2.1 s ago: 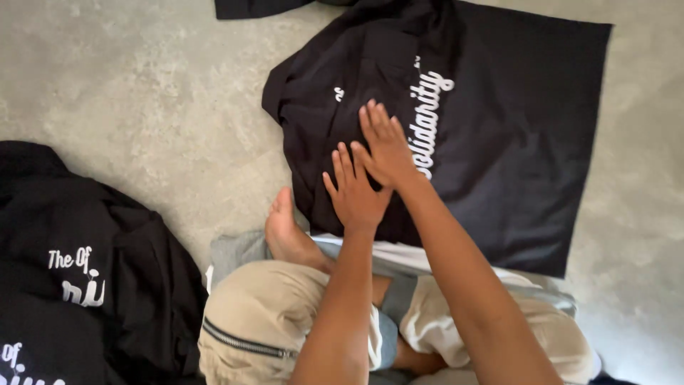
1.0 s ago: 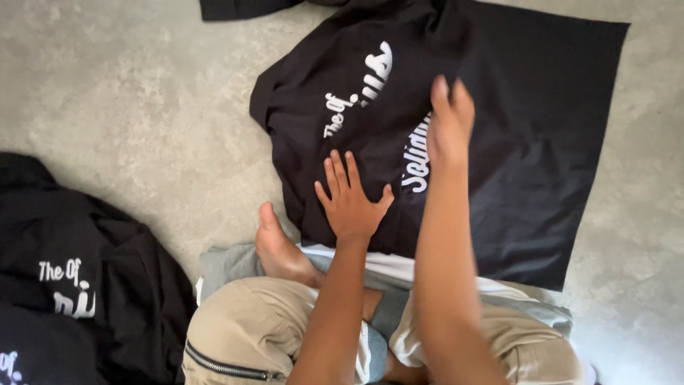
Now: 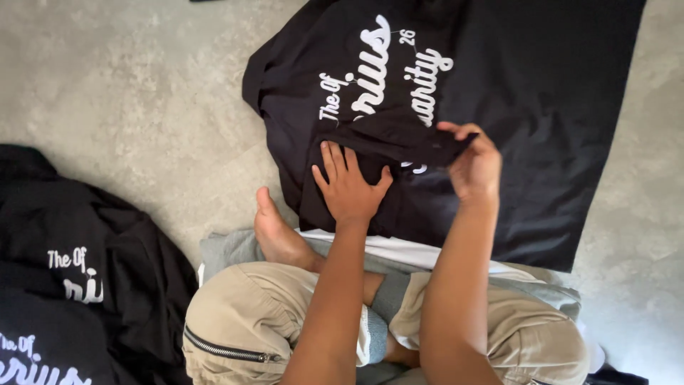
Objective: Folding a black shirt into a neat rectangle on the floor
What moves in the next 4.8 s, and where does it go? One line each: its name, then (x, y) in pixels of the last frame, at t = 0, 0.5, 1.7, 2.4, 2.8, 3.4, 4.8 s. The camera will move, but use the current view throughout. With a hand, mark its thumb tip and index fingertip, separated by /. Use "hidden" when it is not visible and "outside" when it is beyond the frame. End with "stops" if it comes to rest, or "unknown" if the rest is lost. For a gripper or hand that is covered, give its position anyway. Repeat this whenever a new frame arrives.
black long-sleeved shirt with white lettering: (449, 98) (446, 100) (450, 137) (440, 129) (437, 122) (441, 126) (441, 115)
left hand: (387, 170)/(347, 141) (386, 171)/(348, 144) (371, 235)/(367, 206) (358, 230)/(345, 158) (368, 210)/(360, 197) (370, 225)/(370, 208) (351, 198)/(358, 189)
right hand: (467, 139)/(458, 136) (452, 136)/(460, 137) (497, 220)/(517, 198) (481, 233)/(504, 213) (481, 228)/(500, 213) (470, 234)/(491, 211) (472, 217)/(466, 213)

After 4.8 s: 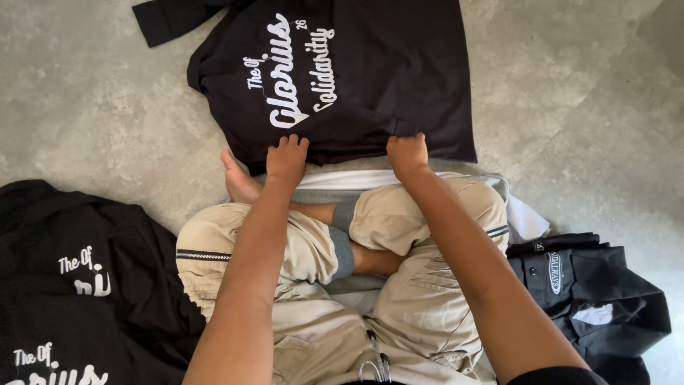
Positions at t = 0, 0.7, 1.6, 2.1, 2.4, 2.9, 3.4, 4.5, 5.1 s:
left hand: (298, 156)/(301, 148) (290, 153)/(288, 147) (292, 97)/(279, 98) (293, 98)/(279, 98) (294, 97)/(281, 98) (302, 97)/(291, 92) (358, 119)/(357, 112) (363, 124)/(363, 112) (360, 126)/(362, 111)
right hand: (400, 150)/(396, 149) (403, 141)/(401, 136) (401, 91)/(407, 71) (374, 103)/(380, 76) (440, 88)/(457, 69) (462, 98)/(471, 94) (466, 119)/(475, 117) (381, 88)/(376, 94) (457, 92)/(460, 86)

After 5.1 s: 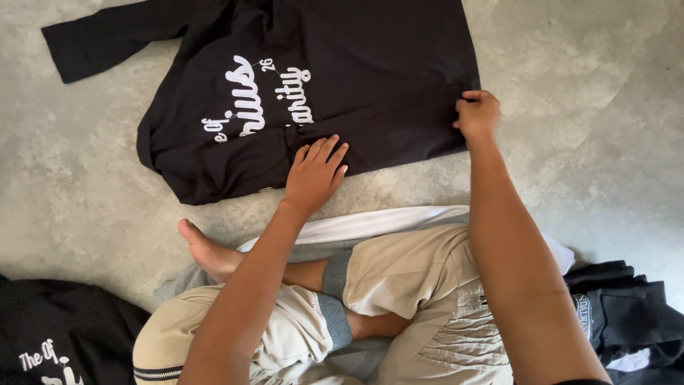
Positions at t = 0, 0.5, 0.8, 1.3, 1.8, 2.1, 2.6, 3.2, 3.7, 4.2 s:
black long-sleeved shirt with white lettering: (321, 92) (318, 89) (317, 91) (315, 92) (326, 105) (339, 133) (341, 147) (336, 136) stops
left hand: (345, 166)/(346, 146) (235, 147)/(223, 138) (227, 150)/(219, 147) (255, 147)/(245, 139) (271, 167)/(259, 158) (287, 195)/(274, 186) (286, 197)/(277, 190) (268, 103)/(254, 79) (274, 111)/(245, 82) (274, 110)/(232, 87)
right hand: (458, 103)/(462, 95) (357, 141)/(353, 123) (352, 152)/(348, 133) (363, 144)/(358, 121) (357, 159)/(361, 132) (370, 182)/(375, 158) (373, 186)/(379, 169) (340, 119)/(340, 100) (287, 49)/(278, 22) (306, 34)/(309, 48)

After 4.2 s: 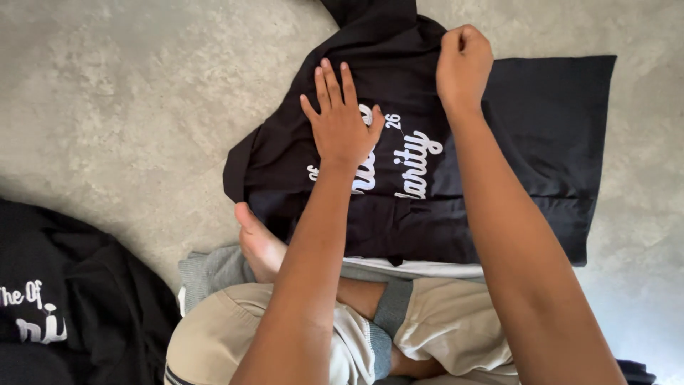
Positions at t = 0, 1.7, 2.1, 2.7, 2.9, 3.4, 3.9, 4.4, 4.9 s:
left hand: (377, 106)/(343, 64) (375, 105)/(342, 65) (376, 108)/(364, 67) (378, 109)/(355, 65) stops
right hand: (454, 36)/(452, 54) outside outside (484, 88)/(509, 57) (480, 78)/(495, 42) (357, 4)/outside outside (380, 9)/outside outside

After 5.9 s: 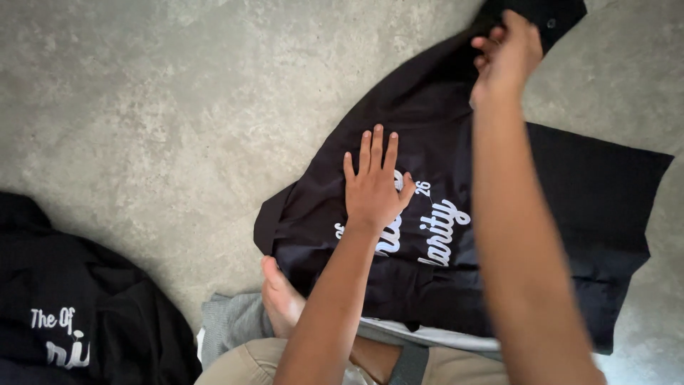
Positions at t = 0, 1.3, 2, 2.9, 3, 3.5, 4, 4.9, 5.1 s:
black long-sleeved shirt with white lettering: (455, 222) (467, 218) (462, 218) (474, 233) (477, 233) (495, 252) (480, 238) (475, 242) (476, 247)
left hand: (407, 175)/(394, 134) (364, 156)/(371, 134) (338, 153)/(343, 132) (505, 290)/(515, 255) (504, 291)/(515, 254) (443, 258)/(439, 239) (398, 265)/(383, 255) (373, 247)/(344, 230) (360, 260)/(341, 233)
right hand: (508, 14)/(510, 25) (536, 215)/(525, 210) (558, 233)/(592, 203) (591, 255)/(633, 238) (580, 256)/(606, 235) (475, 299)/(477, 269) (434, 271)/(453, 244) (406, 296)/(406, 279) (409, 301)/(407, 291)

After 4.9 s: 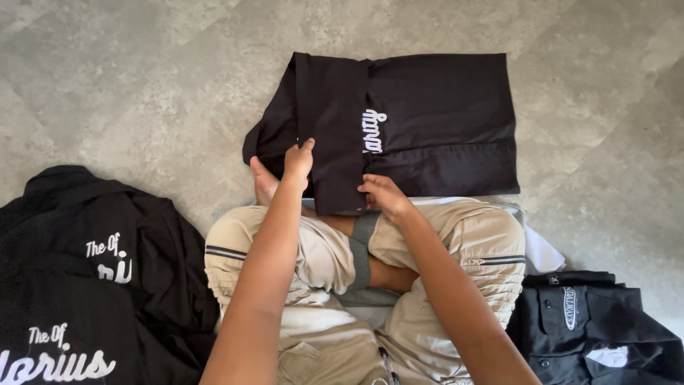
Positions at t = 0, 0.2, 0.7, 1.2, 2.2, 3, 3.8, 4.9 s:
left hand: (316, 135)/(300, 144) (313, 154)/(297, 142) (339, 160)/(332, 141) (340, 168)/(332, 148) (340, 158)/(343, 161) (348, 159)/(341, 160) (361, 62)/(348, 63) (339, 80)/(331, 73)
right hand: (359, 188)/(357, 180) (360, 187)/(358, 184) (357, 194)/(360, 159) (344, 214)/(349, 186) (358, 194)/(352, 163) (321, 214)/(319, 201) (466, 62)/(472, 61) (480, 79)/(482, 71)

